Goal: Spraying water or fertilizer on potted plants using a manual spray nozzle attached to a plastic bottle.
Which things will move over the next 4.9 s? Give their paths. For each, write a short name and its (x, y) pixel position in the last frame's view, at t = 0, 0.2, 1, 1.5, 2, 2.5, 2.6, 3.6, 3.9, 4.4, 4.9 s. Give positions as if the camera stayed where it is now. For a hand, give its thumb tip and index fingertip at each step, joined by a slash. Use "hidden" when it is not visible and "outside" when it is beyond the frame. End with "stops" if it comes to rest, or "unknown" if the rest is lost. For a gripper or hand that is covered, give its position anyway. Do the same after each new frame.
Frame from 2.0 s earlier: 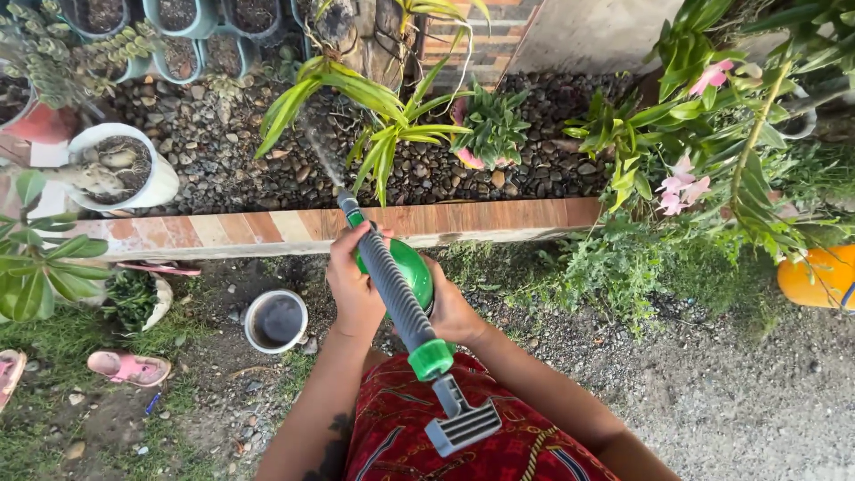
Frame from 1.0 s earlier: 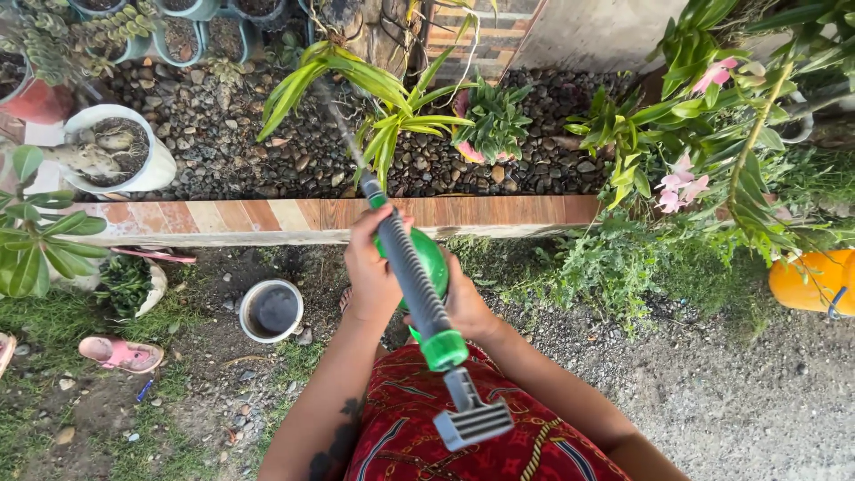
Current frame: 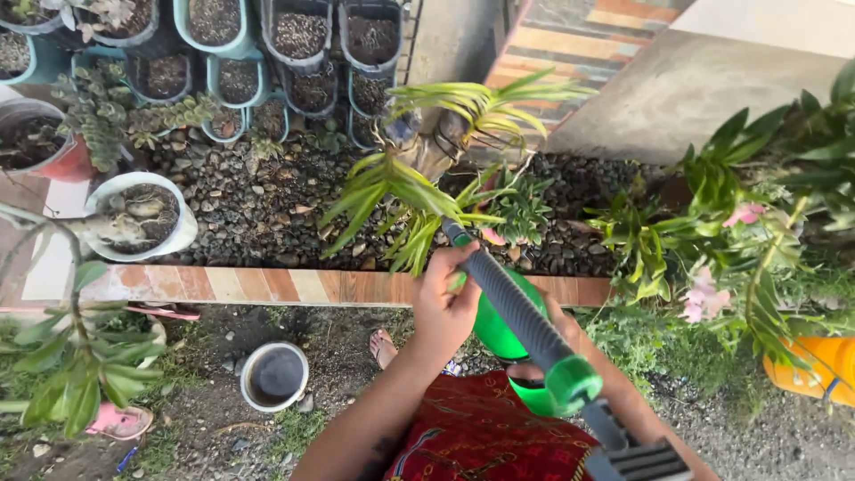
green plastic bottle with gray pump sprayer: (508, 307) (494, 296) (456, 281) (461, 285) (461, 282) (485, 281) (495, 283) (512, 291) (515, 296) (539, 292) (543, 293)
left hand: (481, 270)/(475, 249) (460, 258)/(454, 234) (420, 244)/(408, 223) (424, 249)/(412, 227) (420, 241)/(407, 220) (452, 240)/(440, 218) (465, 241)/(455, 218) (483, 247)/(474, 224) (487, 250)/(477, 228) (513, 249)/(504, 223) (520, 249)/(513, 223)
right hand: (509, 377)/(525, 283) (483, 362)/(502, 267) (462, 344)/(481, 250) (465, 350)/(481, 259) (461, 346)/(466, 255) (482, 347)/(491, 270) (488, 349)/(497, 271) (501, 356)/(517, 272) (506, 359)/(522, 272) (521, 353)/(545, 277) (523, 353)/(538, 282)

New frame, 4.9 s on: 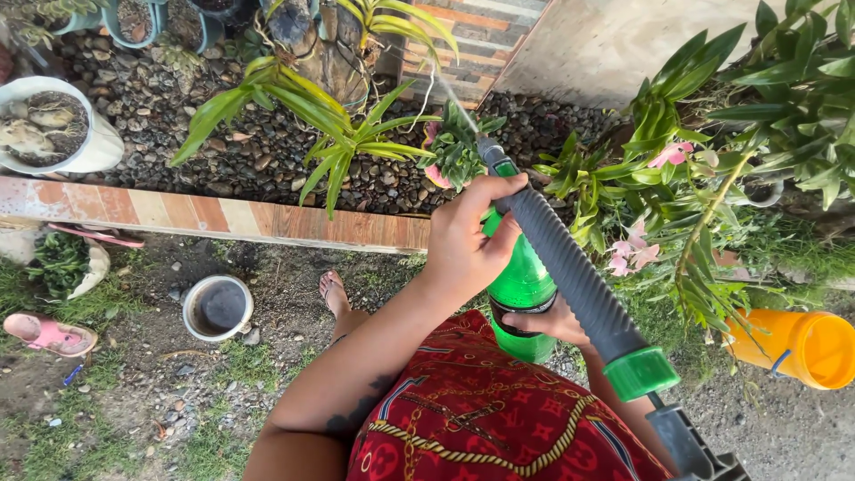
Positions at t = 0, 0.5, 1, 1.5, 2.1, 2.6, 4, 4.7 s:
green plastic bottle with gray pump sprayer: (537, 262) (533, 267) (533, 274) (561, 267) (551, 268) (516, 245) (453, 234) (510, 235)
left hand: (520, 212)/(516, 182) (519, 219)/(515, 192) (520, 228)/(517, 200) (553, 217)/(557, 184) (542, 219)/(547, 187) (493, 197)/(494, 162) (416, 173)/(404, 141) (503, 178)/(509, 142)
right hand: (508, 321)/(531, 249) (507, 328)/(530, 255) (506, 336)/(530, 271) (519, 323)/(546, 243) (512, 323)/(533, 253) (479, 307)/(487, 240) (445, 279)/(471, 223) (469, 292)/(496, 230)

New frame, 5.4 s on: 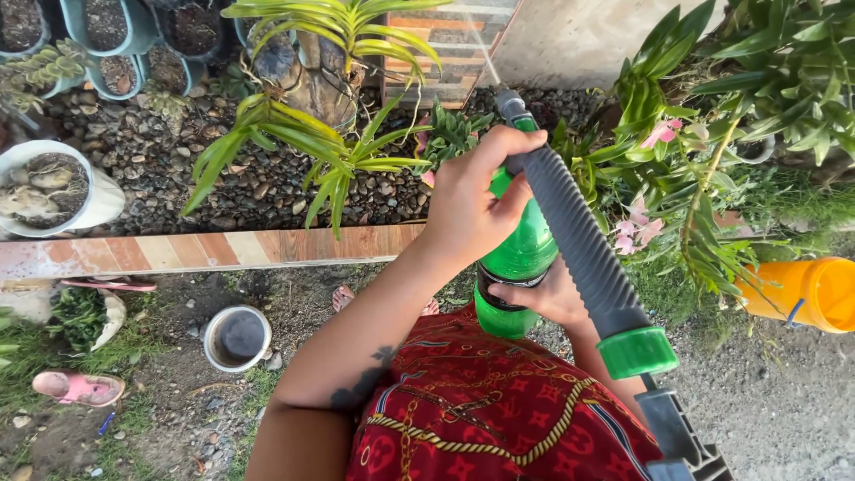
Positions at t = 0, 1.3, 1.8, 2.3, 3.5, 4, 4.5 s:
green plastic bottle with gray pump sprayer: (537, 234) (314, 268) (205, 246) (179, 232) (192, 200) (239, 198) (229, 206)
left hand: (529, 173)/(537, 136) (246, 240)/(220, 226) (106, 203)/(66, 196) (77, 180)/(16, 170) (73, 142)/(14, 116) (93, 134)/(33, 96) (74, 140)/(2, 111)
right hand: (493, 290)/(510, 226) (341, 324)/(328, 221) (270, 291)/(240, 190) (245, 272)/(207, 165) (236, 273)/(213, 170) (268, 261)/(278, 193) (259, 270)/(261, 214)

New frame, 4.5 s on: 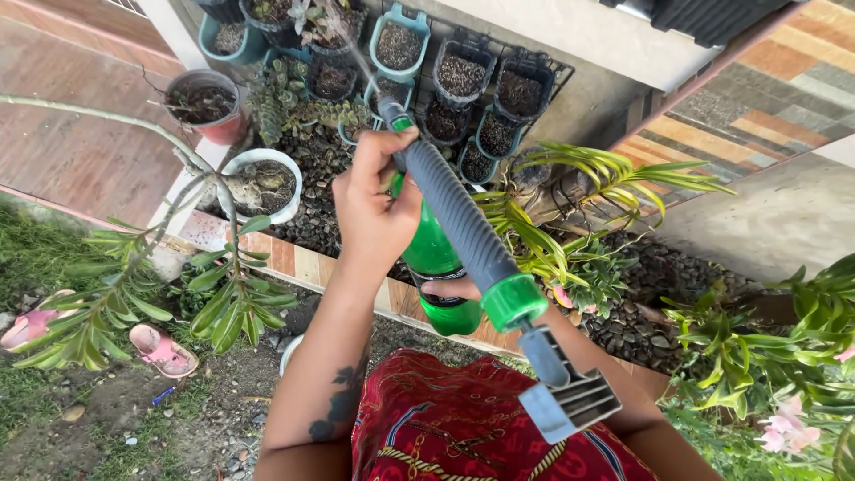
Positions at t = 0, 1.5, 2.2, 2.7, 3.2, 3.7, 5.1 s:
green plastic bottle with gray pump sprayer: (446, 238) (414, 262) (386, 254) (391, 256) (422, 278) (441, 280) (366, 250)
left hand: (418, 166)/(408, 140) (378, 213)/(366, 197) (353, 205)/(332, 192) (361, 207)/(342, 197) (396, 234)/(381, 220) (420, 234)/(410, 216) (340, 198)/(309, 182)
right hand: (427, 293)/(426, 255) (416, 324)/(432, 233) (401, 301)/(411, 225) (400, 316)/(414, 228) (419, 337)/(440, 252) (435, 337)/(465, 257) (380, 301)/(394, 213)

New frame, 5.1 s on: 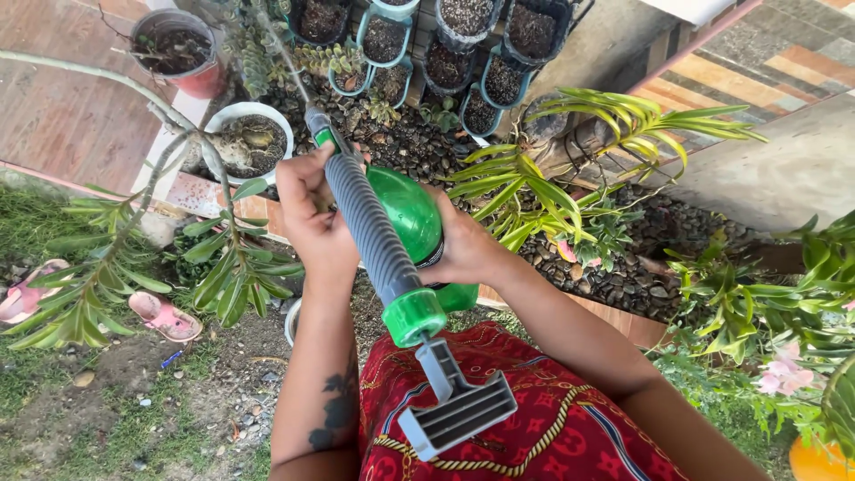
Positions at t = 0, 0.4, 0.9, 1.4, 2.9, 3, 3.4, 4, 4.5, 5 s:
green plastic bottle with gray pump sprayer: (391, 231) (393, 234) (381, 231) (348, 247) (495, 283) (503, 288) (585, 351) (650, 379) (662, 394) (647, 383)
left hand: (362, 177)/(325, 160) (364, 185)/(329, 169) (350, 170)/(315, 159) (309, 192)/(274, 186) (485, 242)/(478, 222) (496, 247)/(493, 226) (625, 319)/(610, 303) (619, 300)/(603, 296) (624, 305)/(604, 305) (620, 309)/(602, 301)
right hand: (407, 282)/(418, 184) (414, 286)/(420, 194) (400, 283)/(409, 184) (380, 298)/(382, 200) (487, 336)/(515, 265) (493, 339)/(524, 270) (550, 385)/(592, 315) outside outside outside

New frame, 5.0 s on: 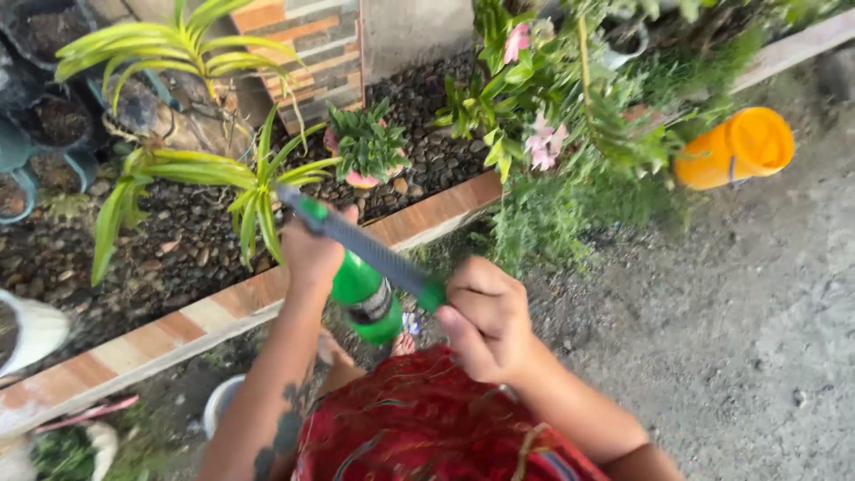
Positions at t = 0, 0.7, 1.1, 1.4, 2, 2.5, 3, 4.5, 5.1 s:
green plastic bottle with gray pump sprayer: (359, 270) (331, 240) (309, 233) (314, 245) (307, 243) (326, 261) (323, 273) (413, 256) (412, 260)
left hand: (351, 215)/(333, 221) (328, 186)/(306, 197) (292, 179)/(274, 188) (303, 185)/(283, 192) (299, 184)/(280, 187) (314, 196)/(297, 206) (311, 213)/(293, 223) (381, 217)/(369, 196) (379, 219)/(366, 199)
right hand: (450, 320)/(462, 322) (513, 341)/(524, 324) (507, 256)/(515, 266) (426, 249)/(452, 267) (456, 297)/(485, 309) (537, 264)/(544, 299) (537, 268)/(535, 304) (406, 325)/(422, 246) (403, 326)/(419, 250)

